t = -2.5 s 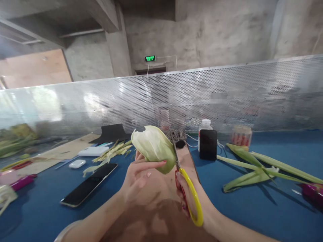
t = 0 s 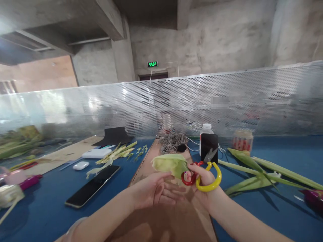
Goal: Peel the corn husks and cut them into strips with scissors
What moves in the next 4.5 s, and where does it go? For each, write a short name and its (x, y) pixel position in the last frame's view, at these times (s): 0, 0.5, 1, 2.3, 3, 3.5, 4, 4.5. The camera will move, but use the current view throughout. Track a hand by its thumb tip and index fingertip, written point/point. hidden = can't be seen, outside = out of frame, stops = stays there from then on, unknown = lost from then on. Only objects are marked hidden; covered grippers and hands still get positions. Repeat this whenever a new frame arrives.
broad pale green corn husk: (171, 164) (164, 158) (164, 156) (139, 135) (142, 138) stops
red and yellow handled scissors: (202, 169) (198, 170) (196, 172) (181, 178) stops
left hand: (171, 172)/(183, 185) (162, 166)/(163, 160) (165, 162)/(162, 155) (141, 144)/(139, 141) (146, 146)/(145, 143) (145, 145)/(143, 143) (145, 146)/(144, 142) (143, 148)/(140, 143)
right hand: (187, 164)/(194, 167) (184, 168)/(188, 169) (184, 170)/(190, 172) (173, 177)/(174, 188) (172, 177)/(174, 187) (170, 177)/(174, 187) (172, 180)/(174, 189) (170, 183)/(175, 189)

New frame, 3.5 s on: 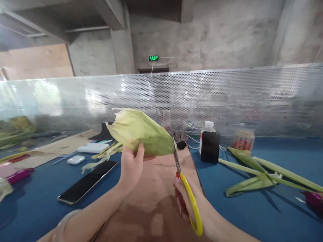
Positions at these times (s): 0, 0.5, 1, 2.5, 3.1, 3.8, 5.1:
broad pale green corn husk: (141, 133) (141, 134) (141, 133) (146, 138) (148, 140) (150, 141) (150, 142)
red and yellow handled scissors: (181, 179) (181, 179) (182, 179) (184, 181) (183, 181) (186, 179) (196, 165)
left hand: (145, 142)/(144, 139) (146, 142)/(144, 138) (143, 144)/(140, 139) (147, 144)/(148, 144) (147, 145)/(149, 146) (150, 147)/(151, 150) (150, 146)/(150, 146)
right hand: (171, 176)/(175, 186) (174, 178)/(175, 188) (172, 182)/(176, 188) (174, 180)/(177, 191) (175, 177)/(177, 190) (174, 176)/(177, 186) (187, 161)/(188, 168)

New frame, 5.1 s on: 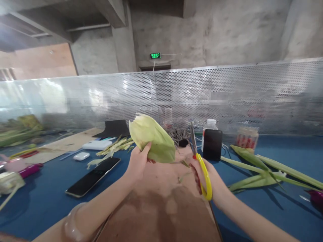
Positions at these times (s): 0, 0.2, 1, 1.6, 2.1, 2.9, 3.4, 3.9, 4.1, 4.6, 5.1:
broad pale green corn husk: (152, 138) (151, 140) (153, 143) (152, 141) (123, 148) (168, 162) (178, 171) (174, 175) (174, 175) (171, 172) (168, 194)
red and yellow handled scissors: (198, 160) (201, 160) (213, 171) stops
small green husk trimming: (181, 179) (181, 179) (181, 179) (176, 158) hidden hidden hidden hidden hidden hidden hidden
left hand: (152, 142)/(152, 143) (152, 146)/(152, 144) (153, 148)/(152, 149) (153, 147)/(153, 146) (138, 145)/(141, 140) (157, 147)/(169, 157) (169, 161)/(170, 157) (169, 162)/(166, 162) (173, 169)/(174, 165) (172, 164)/(171, 158) (165, 156)/(165, 158)
right hand: (189, 158)/(189, 164) (202, 162)/(208, 163) (186, 170)/(185, 168) (186, 161)/(180, 157) outside (179, 144)/(180, 148) (182, 159)/(182, 152) (179, 168)/(180, 155) (180, 170)/(180, 156) (181, 172)/(182, 152) (179, 184)/(173, 167)

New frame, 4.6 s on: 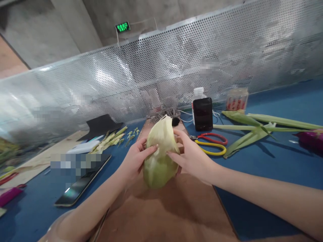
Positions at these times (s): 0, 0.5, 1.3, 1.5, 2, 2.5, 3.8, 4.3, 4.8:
broad pale green corn husk: (161, 155) (160, 177) (167, 195) (166, 194) (171, 171) (168, 175) (171, 156) (166, 183) (163, 190)
thin pale husk strip: hidden hidden hidden hidden (151, 133) (148, 137) (140, 143) (141, 138) hidden
left hand: (160, 146)/(159, 139) (151, 139)/(152, 141) (153, 142)/(152, 149) (150, 140)/(151, 146) (148, 136)/(153, 143) (151, 142)/(151, 154) (138, 134)/(138, 146) (149, 138)/(151, 144) (158, 145)/(160, 145)
right hand: (171, 151)/(169, 130) (171, 165)/(162, 148) (172, 152)/(171, 160) (173, 152)/(173, 159) (180, 143)/(174, 143) (178, 146)/(174, 147) (183, 135)/(181, 130) (173, 147)/(168, 141) (174, 149)/(167, 151)

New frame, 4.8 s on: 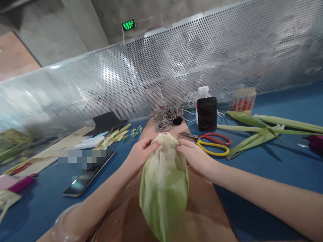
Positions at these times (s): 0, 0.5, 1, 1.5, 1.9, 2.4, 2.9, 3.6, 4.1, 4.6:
broad pale green corn husk: (165, 187) (169, 190) (165, 192) (152, 187) (150, 186) (146, 185) (140, 181) (147, 182) (143, 189) (144, 190)
red and yellow handled scissors: (205, 142) (205, 142) (205, 142) (204, 141) (203, 141) (190, 135) (188, 142) (182, 155) (183, 154) (188, 154)
left hand: (161, 143)/(162, 143) (165, 147)/(164, 149) (168, 148)/(169, 146) (166, 155)/(164, 149) (161, 153)/(162, 148) (154, 146)/(161, 147) (155, 148)/(157, 147) (157, 147)/(151, 152) (159, 151)/(150, 156) (160, 154)/(145, 157)
right hand: (176, 148)/(169, 149) (176, 147)/(171, 140) (177, 138)/(177, 144) (207, 146)/(210, 142) (215, 144)/(215, 144) (194, 139)/(201, 138) (187, 141)/(190, 147) (181, 157)/(184, 155) (184, 157)/(185, 155) (187, 157)/(187, 157)

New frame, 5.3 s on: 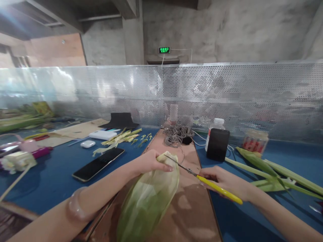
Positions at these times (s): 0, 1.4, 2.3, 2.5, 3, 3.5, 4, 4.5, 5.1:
broad pale green corn husk: (150, 198) (149, 205) (149, 205) (148, 206) (148, 206) (148, 207) (149, 206) (149, 204) (156, 200)
red and yellow handled scissors: (201, 177) (199, 180) (197, 181) (198, 181) (197, 182) (196, 182) (196, 183) (197, 183) (198, 177)
left hand: (173, 170)/(165, 170) (174, 178)/(176, 172) (174, 180)/(177, 174) (174, 182)/(175, 176) (174, 183)/(177, 175) (174, 184)/(177, 175) (174, 185)/(180, 173) (175, 182)/(178, 174) (173, 169)/(169, 172)
right hand: (199, 180)/(208, 189) (197, 183)/(205, 189) (196, 184)/(201, 188) (197, 185)/(201, 190) (195, 185)/(203, 191) (195, 187)/(200, 192) (193, 186)/(201, 192) (192, 185)/(202, 193) (195, 180)/(206, 187)

